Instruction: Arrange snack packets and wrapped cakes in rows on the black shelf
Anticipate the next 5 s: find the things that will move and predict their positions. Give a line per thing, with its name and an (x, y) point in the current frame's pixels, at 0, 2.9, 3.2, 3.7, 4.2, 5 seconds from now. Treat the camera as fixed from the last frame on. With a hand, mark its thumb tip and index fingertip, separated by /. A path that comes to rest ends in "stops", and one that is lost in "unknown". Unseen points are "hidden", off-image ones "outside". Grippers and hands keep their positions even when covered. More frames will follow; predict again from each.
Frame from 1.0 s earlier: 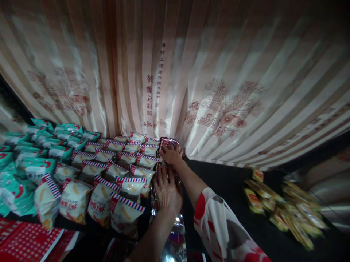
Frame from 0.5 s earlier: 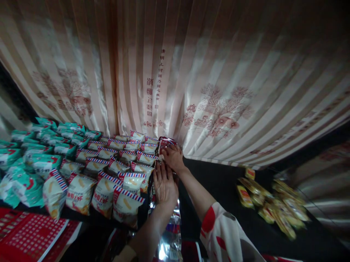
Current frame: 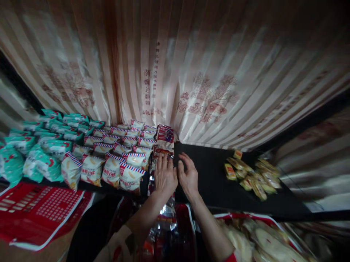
red and silver snack packet: hidden (144, 240) (147, 249) (153, 252) (164, 225) (169, 168)
left hand: (173, 167)/(172, 158) (132, 230)/(136, 229) (132, 245)/(136, 244) (143, 242)/(142, 218) (156, 238)/(156, 222) (164, 186)/(166, 176)
right hand: (181, 161)/(179, 156) (141, 238)/(142, 235) outside/(141, 249) outside (168, 231)/(167, 226) (173, 159)/(174, 162)

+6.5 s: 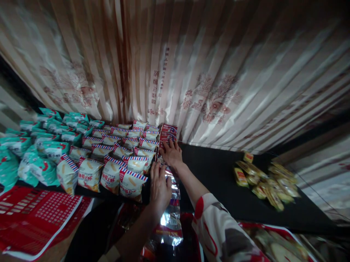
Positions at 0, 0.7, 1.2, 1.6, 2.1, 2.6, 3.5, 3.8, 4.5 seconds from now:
red and silver snack packet: hidden hidden hidden hidden outside outside outside (167, 255) (173, 196)
left hand: (167, 177)/(166, 166) (166, 176)/(165, 164) (166, 176)/(166, 164) (177, 223)/(188, 214) unknown
right hand: (160, 148)/(163, 142) (160, 148)/(163, 142) (162, 145)/(166, 139) (197, 181)/(197, 172) outside outside outside outside (183, 201)/(182, 193)

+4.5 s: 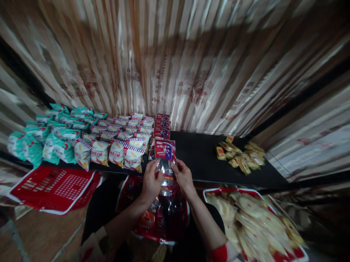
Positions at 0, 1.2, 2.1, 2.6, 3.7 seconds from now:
red and silver snack packet: (165, 162) (161, 153) (163, 148) stops
left hand: (159, 171)/(159, 161) (157, 156)/(157, 151) (159, 159)/(158, 151) (158, 161)/(159, 150) (158, 165)/(158, 154)
right hand: (171, 163)/(172, 161) (167, 148)/(167, 143) (156, 139)/(157, 134) (156, 137)/(157, 133) (170, 155)/(169, 149)

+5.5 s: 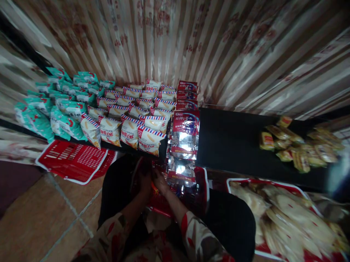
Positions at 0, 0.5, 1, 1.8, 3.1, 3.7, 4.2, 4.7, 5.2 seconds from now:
red and silver snack packet: (185, 133) (185, 133) (185, 133) (185, 133) (183, 143) (183, 152) (182, 154) stops
red and silver snack packet: hidden hidden (156, 186) (179, 205) (222, 187) (223, 195) (217, 189) stops

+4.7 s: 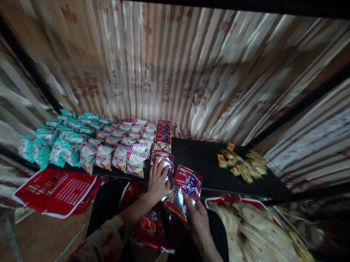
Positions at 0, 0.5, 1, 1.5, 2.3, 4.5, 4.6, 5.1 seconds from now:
red and silver snack packet: (162, 173) (161, 175) (161, 176) (161, 175) (160, 163) hidden (162, 192) (156, 196)
red and silver snack packet: (184, 193) (183, 193) (182, 195) (176, 197) (166, 187) (162, 176) stops
left hand: (167, 181)/(168, 165) (168, 182)/(167, 167) (168, 182)/(166, 168) (163, 180)/(164, 170) (156, 174)/(158, 166) unknown
right hand: (185, 194)/(184, 193) (185, 196)/(184, 195) (184, 197)/(184, 195) (180, 196)/(180, 194) (169, 182)/(170, 178) (168, 172)/(168, 172) (168, 171)/(168, 171) (168, 169)/(170, 167)

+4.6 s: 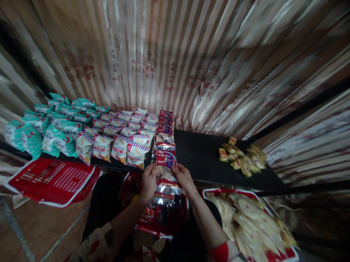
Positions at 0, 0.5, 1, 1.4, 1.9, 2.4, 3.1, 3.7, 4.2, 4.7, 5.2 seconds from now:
red and silver snack packet: (164, 185) (158, 189) (145, 217) (149, 220) (151, 228) (150, 221) (154, 208) (152, 206) (151, 210) (158, 202) (163, 200)
red and silver snack packet: (166, 170) (167, 168) (169, 199) (166, 193) (163, 183) (161, 176) (160, 173) (161, 174) (163, 186) stops
left hand: (156, 167)/(159, 166) (149, 180)/(151, 177) (134, 206)/(137, 206) (138, 207)/(142, 209) (146, 199)/(148, 199) (156, 189)/(155, 197) (156, 181)/(156, 185) (155, 181)/(151, 180) (148, 179)/(149, 180) unknown
right hand: (171, 165)/(171, 165) (172, 163)/(173, 161) (175, 189)/(173, 186) (170, 181)/(167, 182) (169, 174)/(167, 178) (168, 169)/(167, 170) (170, 175)/(171, 171) (176, 180)/(176, 176) (150, 229)/(150, 204) (154, 222)/(152, 208) (170, 198)/(166, 197)

